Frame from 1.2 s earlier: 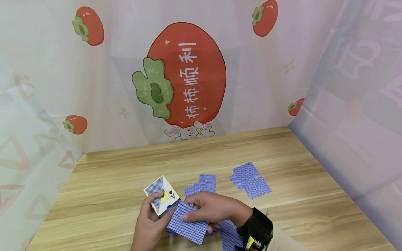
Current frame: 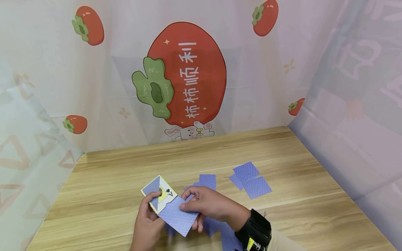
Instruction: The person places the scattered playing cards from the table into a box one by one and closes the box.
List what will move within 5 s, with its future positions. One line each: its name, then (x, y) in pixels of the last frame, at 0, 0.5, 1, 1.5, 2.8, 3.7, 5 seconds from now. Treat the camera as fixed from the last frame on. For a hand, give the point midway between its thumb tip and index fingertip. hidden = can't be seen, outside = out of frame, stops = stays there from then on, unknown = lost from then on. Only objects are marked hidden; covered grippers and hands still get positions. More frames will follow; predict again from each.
blue-backed playing card: (178, 215) (176, 213) (170, 209) hidden hidden hidden hidden
loose pile of blue-backed playing cards: (203, 186) (203, 186) (203, 186) (203, 186) (204, 204) (199, 205) (196, 208)
right hand: (176, 207) (175, 207) (174, 201) (175, 198) (205, 190) (196, 198) (192, 197)

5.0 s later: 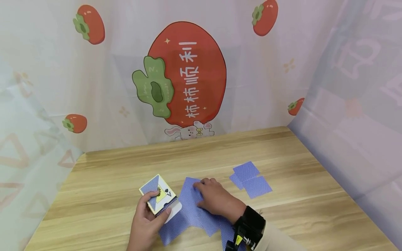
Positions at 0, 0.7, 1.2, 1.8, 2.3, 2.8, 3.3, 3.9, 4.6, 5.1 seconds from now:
blue-backed playing card: (173, 228) (173, 229) (173, 229) (173, 229) (173, 229) (173, 229) (172, 238) stops
right hand: (192, 197) (191, 208) (197, 210) (202, 212) (204, 210) (191, 210) (193, 217) (190, 218) (193, 217) (190, 214)

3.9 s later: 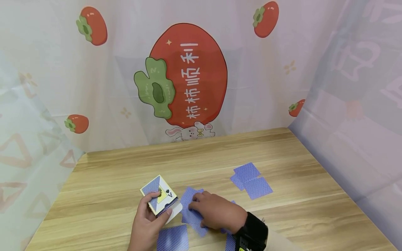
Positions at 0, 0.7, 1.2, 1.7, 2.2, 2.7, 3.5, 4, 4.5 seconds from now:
right hand: (191, 219) (194, 218) (191, 215) (192, 215) (193, 217) (200, 220) stops

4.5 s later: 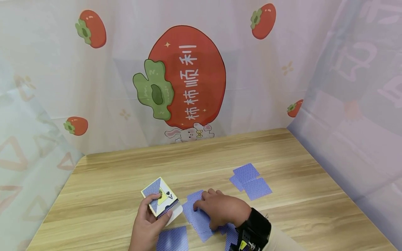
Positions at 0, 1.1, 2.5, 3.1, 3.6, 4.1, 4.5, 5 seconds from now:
blue-backed playing card: (200, 222) (196, 228) (186, 217) (178, 218) (175, 216) (169, 211) stops
right hand: (200, 221) (187, 231) (178, 212) (176, 208) (175, 207) (172, 206) (169, 210) (169, 209)

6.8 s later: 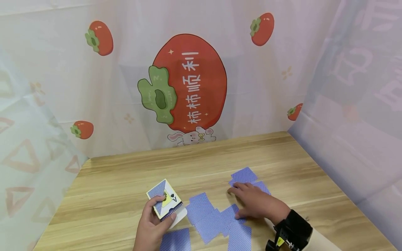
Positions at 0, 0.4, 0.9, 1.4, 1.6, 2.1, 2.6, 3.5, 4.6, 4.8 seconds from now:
blue-backed playing card: (244, 177) (242, 180) (228, 189) (228, 193) (228, 195) (223, 200) (215, 208) (212, 211) (200, 224) (201, 230)
blue-backed playing card: (236, 184) (238, 188) (228, 195) (228, 196) (229, 199) hidden hidden hidden hidden hidden
blue-backed playing card: (258, 190) (253, 197) (247, 206) (247, 205) (250, 208) (250, 210) (257, 206) stops
loose pile of blue-backed playing cards: (206, 218) (206, 218) (206, 218) (206, 218) (206, 218) (203, 222) (196, 228) (197, 230) (198, 233) (198, 233)
blue-backed playing card: (239, 238) (239, 238) (239, 238) (239, 238) (239, 238) (236, 240) (228, 240) stops
right hand: (228, 205) (236, 194) (225, 196) (224, 193) (225, 195) (217, 201) (207, 208) (202, 214) (189, 224) (189, 228)

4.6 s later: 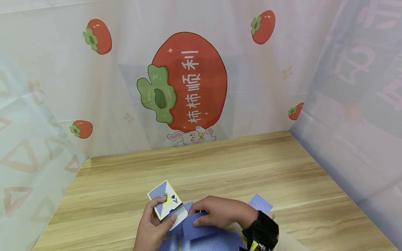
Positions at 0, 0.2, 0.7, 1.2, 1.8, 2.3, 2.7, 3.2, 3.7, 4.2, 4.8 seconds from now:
blue-backed playing card: (199, 226) (200, 232) (191, 223) (190, 219) (181, 219) (173, 213) hidden hidden hidden hidden hidden
right hand: (188, 225) (188, 229) (183, 218) (182, 214) (179, 211) (178, 208) (178, 203) (178, 204) (187, 210) (211, 217) (216, 218)

